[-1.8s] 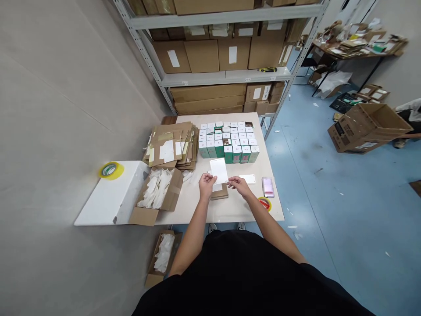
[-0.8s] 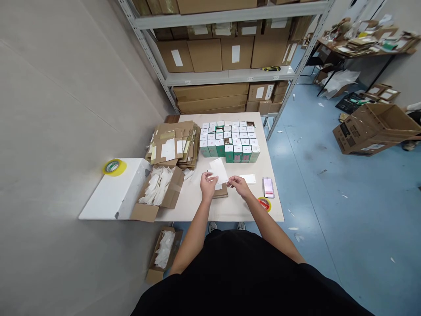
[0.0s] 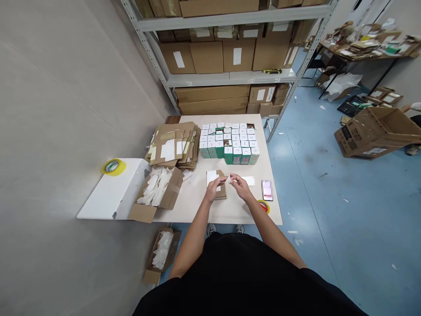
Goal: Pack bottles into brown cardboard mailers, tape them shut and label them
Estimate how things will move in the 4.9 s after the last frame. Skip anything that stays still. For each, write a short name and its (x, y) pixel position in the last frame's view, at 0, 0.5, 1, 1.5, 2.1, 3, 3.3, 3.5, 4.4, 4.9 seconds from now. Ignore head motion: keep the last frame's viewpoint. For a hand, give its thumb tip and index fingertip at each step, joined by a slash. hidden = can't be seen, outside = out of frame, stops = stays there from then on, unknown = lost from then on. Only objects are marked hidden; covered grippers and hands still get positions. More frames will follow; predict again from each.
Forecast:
white adhesive label: (227, 179) (230, 171) (226, 171) (172, 184) (91, 257) outside outside outside (123, 243) (189, 192)
label backing paper: hidden (232, 173) (229, 173) (212, 184) (122, 235) (126, 273) hidden hidden hidden hidden
left hand: (221, 177)/(224, 179) (227, 178)/(226, 178) (225, 179)/(225, 178) (166, 193)/(170, 195) (80, 275)/(91, 268) outside outside outside (124, 242)/(130, 239) (187, 198)/(184, 197)
right hand: (230, 181)/(230, 183) (235, 179)/(236, 182) (233, 178)/(235, 180) (217, 183)/(220, 185) (125, 237)/(134, 232) (126, 274)/(127, 272) unknown

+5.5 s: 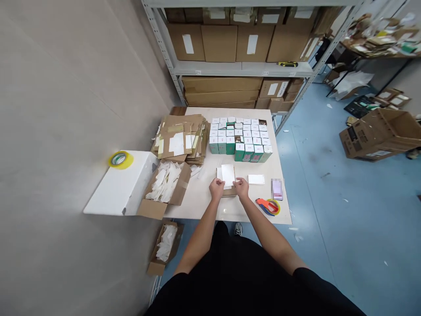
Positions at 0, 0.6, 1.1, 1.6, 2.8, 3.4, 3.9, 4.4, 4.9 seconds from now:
white adhesive label: (228, 175) (230, 175) (229, 174) (229, 174) (229, 174) (213, 174) hidden hidden hidden
taped brown cardboard mailer: (226, 182) (226, 182) (226, 182) (226, 182) (224, 180) (217, 180) (210, 181) (219, 174) (215, 186)
left hand: (223, 182)/(221, 184) (225, 180)/(225, 181) (225, 180)/(226, 180) (225, 181)/(225, 180) (226, 178)/(228, 170) (214, 184)/(214, 181) unknown
right hand: (234, 181)/(236, 179) (235, 181)/(238, 178) (235, 180)/(238, 178) (235, 181)/(238, 178) (234, 183)/(233, 180) (226, 180)/(227, 178) (217, 188)/(217, 181) (229, 185)/(229, 173) (228, 195)/(223, 179)

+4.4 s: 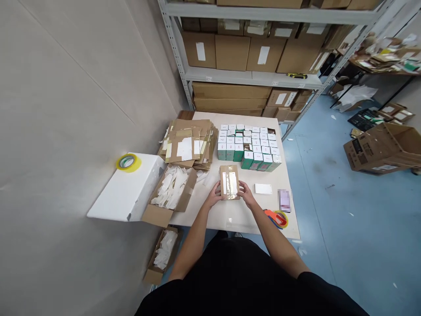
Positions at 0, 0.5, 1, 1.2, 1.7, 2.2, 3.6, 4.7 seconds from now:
taped brown cardboard mailer: (229, 183) (226, 195) (163, 268) outside outside hidden outside hidden
left hand: (225, 198)/(219, 181) (224, 215)/(212, 194) (178, 287)/(155, 264) outside outside unknown
right hand: (238, 194)/(238, 182) (238, 206)/(234, 188) (192, 257)/(180, 238) outside/(138, 296) outside outside (148, 301)/(145, 276) (274, 206)/(277, 196)

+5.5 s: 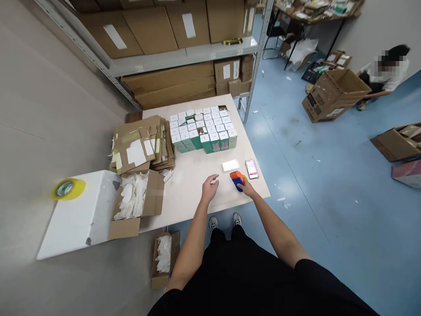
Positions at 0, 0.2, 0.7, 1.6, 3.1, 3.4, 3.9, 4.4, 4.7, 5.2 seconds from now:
orange and blue tape dispenser: (238, 181) (234, 176) (233, 177) (197, 169) (74, 222) (68, 219) stops
left hand: (218, 181)/(219, 176) (221, 168)/(221, 164) (227, 164)/(227, 167) (168, 170)/(157, 154) outside (18, 243)/(14, 234) (130, 183)/(129, 173) (199, 165)/(198, 155) (196, 161)/(195, 152) (194, 145)/(195, 140)
right hand: (237, 184)/(238, 178) (236, 181)/(234, 173) (237, 183)/(232, 174) (200, 174)/(200, 168) (79, 228)/(75, 220) (81, 214)/(73, 206) (162, 177)/(159, 167) (216, 162)/(215, 151) (214, 155)/(215, 144) (207, 144)/(207, 136)

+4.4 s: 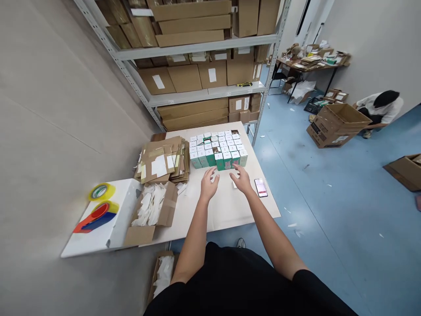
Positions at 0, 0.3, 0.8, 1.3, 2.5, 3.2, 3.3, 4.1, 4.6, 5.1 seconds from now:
green and white product box: (220, 161) (220, 161) (220, 161) (219, 159) (213, 160) (208, 191) (207, 195) (203, 197) stops
left hand: (217, 175)/(217, 167) (214, 172)/(213, 165) (211, 160)/(211, 156) (220, 163)/(220, 159) (210, 161)/(210, 157) (204, 193)/(205, 188) (203, 196)/(203, 191) (201, 202)/(202, 194) (201, 204)/(201, 197) (197, 188)/(192, 184)
right hand: (231, 174)/(231, 164) (229, 168)/(230, 159) (222, 160)/(222, 153) (220, 159)/(221, 153) (213, 162)/(215, 155) (208, 195)/(213, 184) (208, 199)/(211, 188) (205, 205)/(208, 199) stops

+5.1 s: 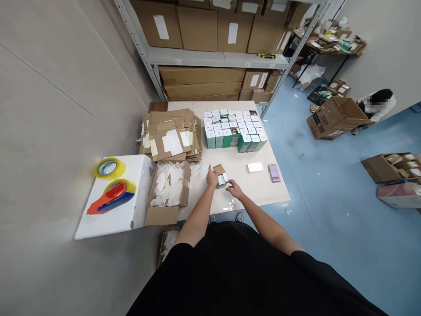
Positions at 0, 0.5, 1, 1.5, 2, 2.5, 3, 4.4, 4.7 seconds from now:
cream bottle: hidden hidden hidden (224, 180) (223, 179) (223, 176) (235, 162) (237, 152) (239, 151)
left hand: (217, 170)/(210, 165) (222, 179)/(220, 174) (218, 176)/(220, 173) (220, 177)/(220, 173) (224, 188)/(219, 174) (223, 187)/(219, 175) (217, 173)/(214, 168) (239, 150)/(230, 134) (242, 148)/(233, 130)
right hand: (227, 189)/(227, 181) (226, 185)/(226, 180) (224, 180)/(227, 176) (231, 179)/(231, 177) (223, 184)/(226, 178) (222, 181)/(226, 172) (235, 161)/(240, 153) (247, 170)/(237, 160) (249, 168)/(238, 158)

